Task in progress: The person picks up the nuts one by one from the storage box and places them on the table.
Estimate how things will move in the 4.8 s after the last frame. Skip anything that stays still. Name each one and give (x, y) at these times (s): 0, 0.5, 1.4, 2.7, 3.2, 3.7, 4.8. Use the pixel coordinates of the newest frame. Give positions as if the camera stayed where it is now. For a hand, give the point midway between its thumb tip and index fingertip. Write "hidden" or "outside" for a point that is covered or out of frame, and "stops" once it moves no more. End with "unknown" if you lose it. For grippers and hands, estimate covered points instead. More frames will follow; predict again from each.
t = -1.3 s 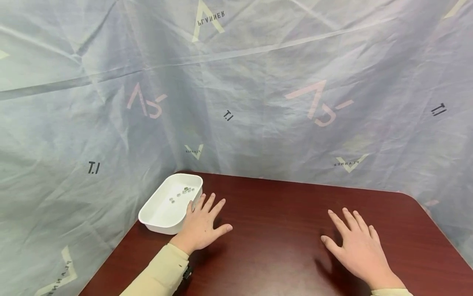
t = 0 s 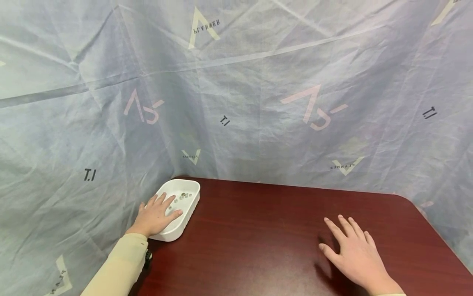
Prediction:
white plastic storage box: (169, 209) (169, 209) (173, 209) (195, 208) (206, 211) (225, 220) (261, 235)
left hand: (178, 204) (177, 208) (172, 208) (194, 230) (200, 246) (207, 254) (240, 268)

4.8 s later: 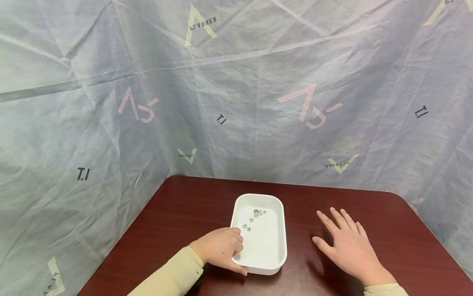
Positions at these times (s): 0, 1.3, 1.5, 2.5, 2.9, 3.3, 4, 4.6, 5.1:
white plastic storage box: (259, 234) (287, 239) stops
small metal nut: (245, 226) (245, 226) (245, 226) (245, 226) (245, 226) (283, 227) hidden hidden (309, 214)
left hand: (238, 266) (267, 273) stops
right hand: (315, 225) (297, 215) (289, 213) (269, 225) (270, 231) (272, 232) (272, 233) (275, 228) (289, 217)

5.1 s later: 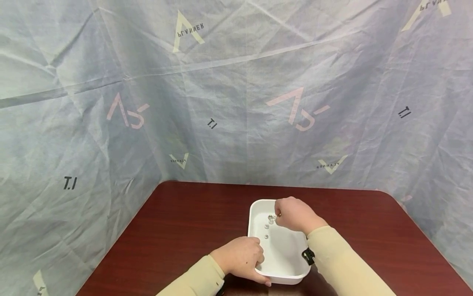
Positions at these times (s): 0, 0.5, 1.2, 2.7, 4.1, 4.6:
small metal nut: (279, 215) (301, 214) (313, 225) hidden hidden (315, 226)
right hand: (281, 219) (304, 216) (315, 226) (312, 219) (269, 218) (269, 232)

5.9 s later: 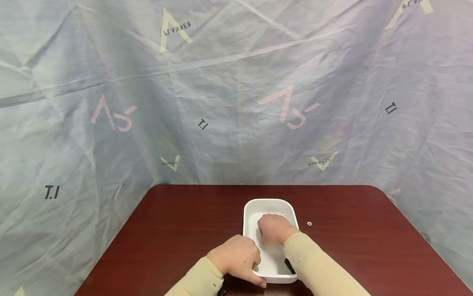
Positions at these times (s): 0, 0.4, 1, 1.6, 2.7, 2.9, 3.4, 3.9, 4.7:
small metal nut: hidden hidden hidden (267, 216) (309, 218) (311, 219) (313, 222) (313, 222) hidden
right hand: (266, 237) (267, 237) (265, 231) (273, 219) (312, 220) (313, 222) (316, 224) (316, 224) (314, 219)

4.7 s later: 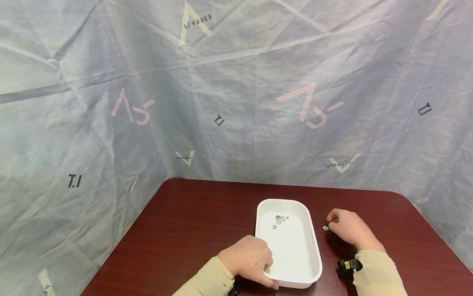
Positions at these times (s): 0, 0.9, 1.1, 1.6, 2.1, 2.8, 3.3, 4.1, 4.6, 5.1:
right hand: (332, 225) (313, 216) (305, 214) (283, 217) (279, 225) (277, 230) (279, 232) (282, 232) (283, 228) (284, 225)

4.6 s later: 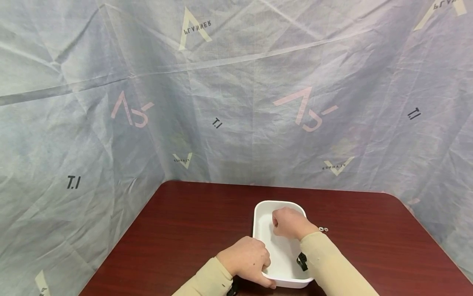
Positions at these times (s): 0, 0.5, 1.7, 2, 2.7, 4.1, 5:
small metal nut: (276, 225) (278, 223) (301, 216) (313, 218) (329, 225) (330, 229) hidden
right hand: (280, 228) (282, 226) (302, 219) (313, 221) (330, 227) (332, 229) (328, 223)

